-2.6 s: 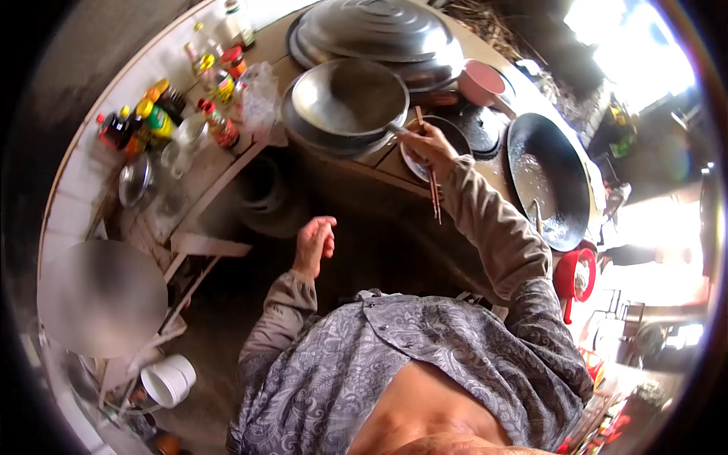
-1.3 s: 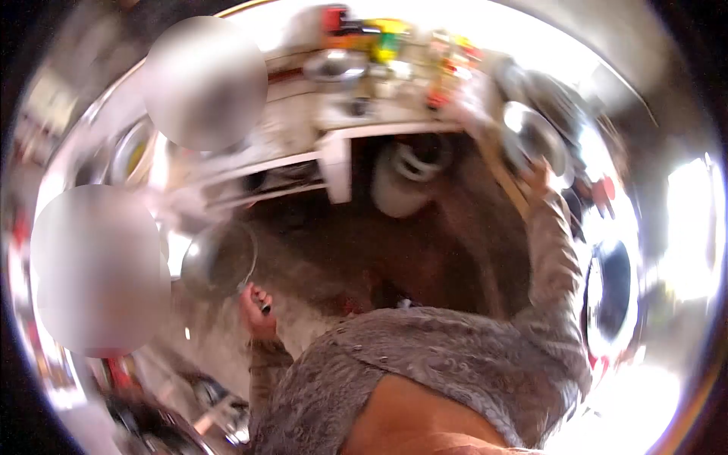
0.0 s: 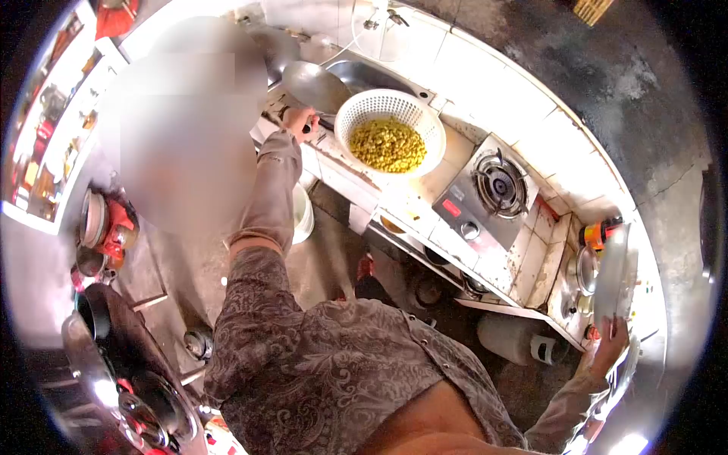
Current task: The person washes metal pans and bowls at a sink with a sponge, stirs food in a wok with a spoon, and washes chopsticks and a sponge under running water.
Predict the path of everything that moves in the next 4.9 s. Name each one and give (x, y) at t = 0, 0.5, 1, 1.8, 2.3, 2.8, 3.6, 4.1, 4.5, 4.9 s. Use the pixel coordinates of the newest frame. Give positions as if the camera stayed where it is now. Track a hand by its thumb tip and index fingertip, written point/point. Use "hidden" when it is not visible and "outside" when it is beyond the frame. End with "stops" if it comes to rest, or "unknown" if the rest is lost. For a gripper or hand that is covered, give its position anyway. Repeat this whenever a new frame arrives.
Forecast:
small metal pan with handle: (315, 88) (354, 94) (382, 101) (382, 101) (382, 101) (382, 101) (382, 101) (362, 91) (345, 82) (326, 38)
wide metal basin: (614, 279) (500, 104) (456, 83) (410, 114) (394, 98) (361, 107) (369, 95) (404, 93) (400, 90) (373, 73)
brown chopsticks: hidden (536, 164) (491, 136) (440, 104) (422, 94) (413, 110) (395, 139) (416, 142) (418, 133) (392, 112)
white colander of yellow beans: (389, 134) (389, 134) (386, 131) (262, 117) (181, 217) (128, 327) (113, 321) (113, 321) hidden hidden
left hand: (313, 110)/(313, 113) (343, 106)/(341, 109) (348, 125)/(346, 131) (239, 149)/(242, 147) (188, 265)/(189, 261) (156, 341)/(152, 343) (172, 207)/(176, 204) (345, 118)/(336, 115) (321, 103)/(317, 102) (336, 34)/(335, 22)
right hand: (608, 319)/(612, 316) (528, 162)/(532, 158) (482, 135)/(489, 134) (444, 141)/(451, 141) (418, 102)/(415, 95) (390, 117)/(403, 115) (411, 95)/(411, 98) (447, 108)/(442, 106) (444, 106)/(439, 106) (417, 84)/(414, 90)

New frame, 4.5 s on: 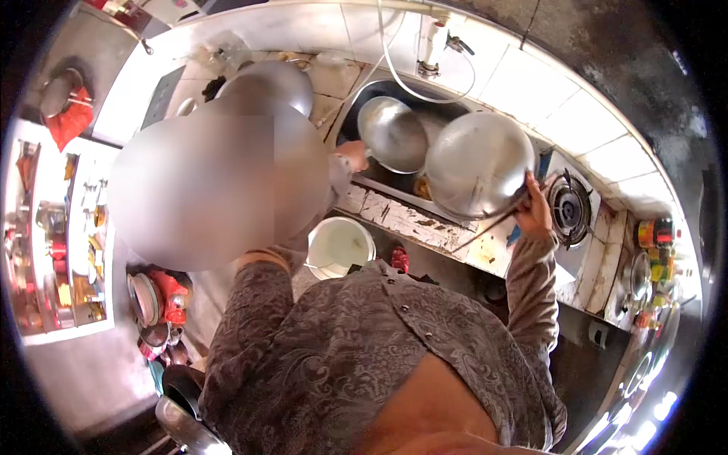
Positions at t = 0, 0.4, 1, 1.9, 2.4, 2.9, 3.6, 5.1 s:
wide metal basin: (479, 164) (441, 142) (408, 149) (434, 140) (436, 137) (420, 151) (408, 165) (440, 145)
brown chopsticks: (504, 216) (471, 189) (434, 197) (464, 177) (461, 180) (443, 189) (448, 197) (447, 185)
yellow sponge: (423, 187) (423, 187) (423, 187) (396, 190) (378, 193) (432, 123) (401, 99) (442, 140)
left hand: (367, 164)/(361, 162) (374, 92)/(367, 73) (455, 50)/(466, 26) (432, 184)/(437, 179) (368, 190)/(370, 184) (428, 122)/(434, 125) (410, 93)/(412, 99) (422, 143)/(422, 137)
right hand: (531, 175)/(526, 176) (496, 145)/(494, 155) (463, 150)/(460, 159) (486, 131)/(485, 140) (484, 137)/(482, 145) (462, 150)/(457, 154) (464, 153)/(455, 150) (482, 152)/(474, 152)

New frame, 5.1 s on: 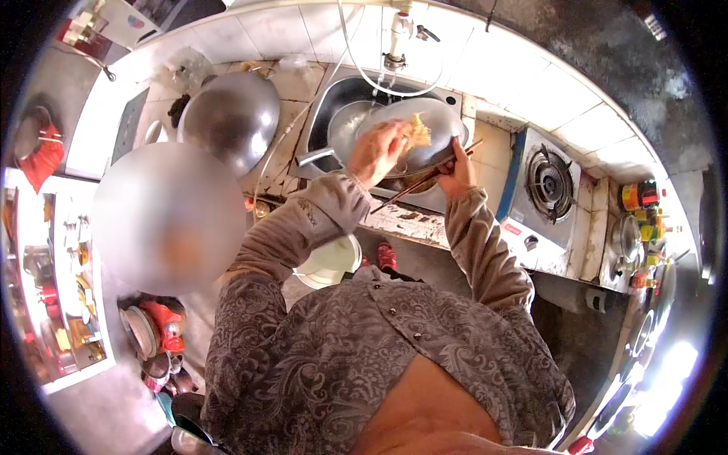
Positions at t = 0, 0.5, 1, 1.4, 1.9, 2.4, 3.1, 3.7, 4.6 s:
wide metal basin: (414, 136) (414, 141) (415, 148) (399, 158) (397, 149) (397, 161) (397, 154) (406, 141) (388, 124)
brown chopsticks: (427, 176) (436, 183) (439, 185) (433, 184) (425, 174) (440, 188) (425, 182) (422, 178) (401, 150)
yellow sponge: (416, 132) (358, 112) (411, 108) (415, 104) (406, 106) (364, 103) (418, 118) (358, 122) (401, 110)
left hand: (396, 137)/(395, 131) (362, 118)/(360, 116) (391, 118)/(391, 108) (405, 106)/(406, 106) (408, 119)/(407, 117) (384, 96)/(380, 101) (414, 129)/(416, 121) (363, 134)/(364, 127) (384, 116)/(387, 108)
right hand: (458, 138)/(449, 140) (464, 145)/(456, 145) (461, 147)/(451, 145) (446, 136)/(437, 137) (443, 128)/(434, 130) (449, 148)/(441, 146) (447, 139)/(434, 137) (455, 138)/(443, 134) (415, 120)/(413, 124)

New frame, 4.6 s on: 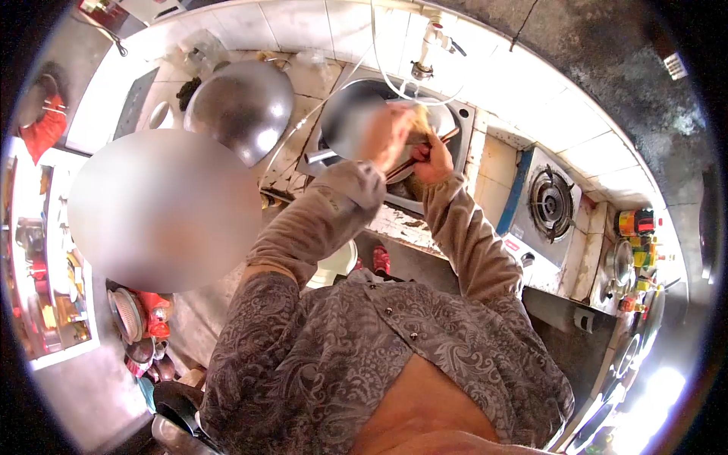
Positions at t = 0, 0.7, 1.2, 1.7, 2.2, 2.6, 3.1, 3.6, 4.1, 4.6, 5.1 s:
wide metal basin: (404, 131) (420, 131) (420, 154) (419, 163) (413, 165) (415, 149) (425, 147) (427, 144) (427, 148) (414, 157) (399, 144)
brown chopsticks: (414, 158) (422, 187) (449, 200) (461, 197) (470, 170) (453, 173) (465, 176) (459, 159) (453, 159) (382, 202) (477, 187)
yellow sponge: (420, 118) (389, 119) (372, 120) (390, 108) (411, 101) (388, 107) (394, 118) hidden hidden hidden hidden
left hand: (402, 122)/(406, 115) (371, 119)/(372, 114) (378, 120)/(378, 120) (381, 113)/(382, 114) (408, 105)/(408, 106) (395, 120)/(397, 114) (402, 122)/(402, 117) (411, 126)/(409, 116) (422, 131)/(419, 116) (390, 134)/(385, 121) (340, 149)/(340, 139)
right hand: (431, 129)/(429, 134) (455, 147)/(450, 155) (470, 161)/(467, 168) (471, 165)/(466, 164) (466, 140)/(456, 142) (461, 134)/(454, 134) (457, 145)/(456, 146) (445, 150)/(446, 157) (443, 147)/(448, 159) (398, 209)/(400, 205) (459, 166)/(470, 163)

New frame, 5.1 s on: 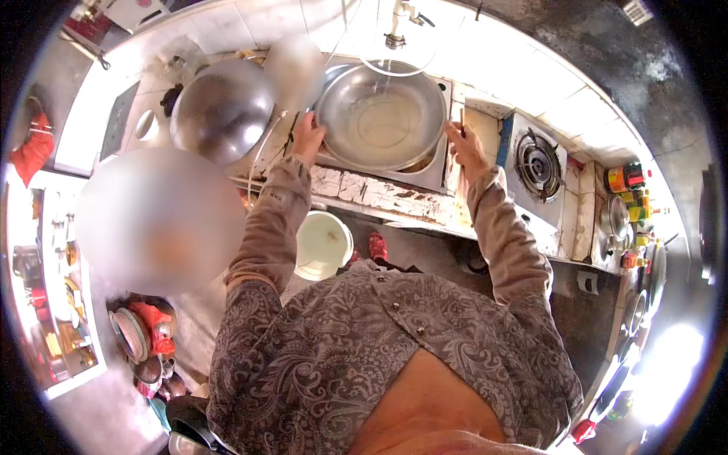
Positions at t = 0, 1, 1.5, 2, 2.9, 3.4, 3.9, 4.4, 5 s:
wide metal basin: (381, 116) (397, 136) (389, 133) (388, 133) (378, 130) (378, 117) (380, 121) (392, 121) (394, 121)
brown chopsticks: (462, 148) (456, 155) (453, 153) (448, 152) (439, 153) (439, 146) (439, 153) (452, 149) (451, 146)
yellow sponge: hidden (455, 147) (460, 118) (413, 89) (413, 102) (428, 118) (426, 119) (402, 138) (388, 76)
left hand: (325, 127)/(324, 118) (416, 154)/(414, 155) (416, 134)/(417, 126) (399, 124)/(397, 115) (401, 116)/(400, 110) (407, 145)/(406, 141) (406, 134)/(407, 132) (390, 152)/(390, 144) (372, 106)/(370, 95)
right hand: (442, 129)/(452, 127) (445, 128)/(444, 118) (441, 126)/(442, 117) (437, 126)/(438, 114) (430, 124)/(431, 113) (434, 115)/(440, 105) (429, 120)/(433, 107) (442, 122)/(443, 110) (442, 120)/(443, 112)

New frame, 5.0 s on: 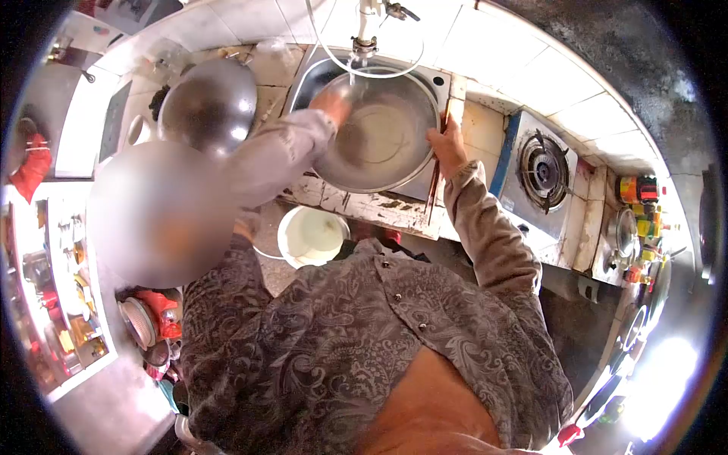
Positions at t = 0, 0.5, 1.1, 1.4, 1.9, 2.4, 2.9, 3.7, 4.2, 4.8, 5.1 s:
small metal pan with handle: (343, 137) (343, 137) (343, 137) (343, 137) (343, 137) (343, 137) (343, 137) (343, 137) (343, 137) (354, 127) (358, 133)
wide metal basin: (374, 130) (360, 128) (345, 116) (358, 113) (336, 91) (317, 82) (356, 122) (355, 130) (410, 114) (423, 110) (447, 117)
brown chopsticks: (439, 159) (428, 158) (411, 155) (421, 149) (403, 153) (413, 160) (432, 161) (433, 147) (471, 105) (492, 125) (507, 127)
yellow sponge: (341, 102) (352, 94) (363, 85) (365, 90) (370, 102) (370, 102) (370, 102) (382, 170) (344, 159) (310, 150) (313, 169)
left hand: (354, 109)/(354, 96) (343, 134)/(344, 131) (368, 88)/(368, 80) (331, 142)/(337, 134) (283, 98)/(278, 100) (281, 115)/(274, 100) (298, 140)/(292, 127) (388, 155)/(389, 157) (328, 88)/(328, 87) (311, 149)/(307, 142) (318, 156)/(313, 153)
right hand: (429, 129)/(432, 119) (415, 125)/(421, 114) (404, 121)/(408, 108) (415, 119)/(421, 107) (393, 112)/(394, 115) (392, 117)/(393, 124) (415, 125)/(414, 122) (415, 125)/(414, 118) (463, 109)/(465, 108) (468, 91)/(470, 79) (494, 103)/(495, 88)

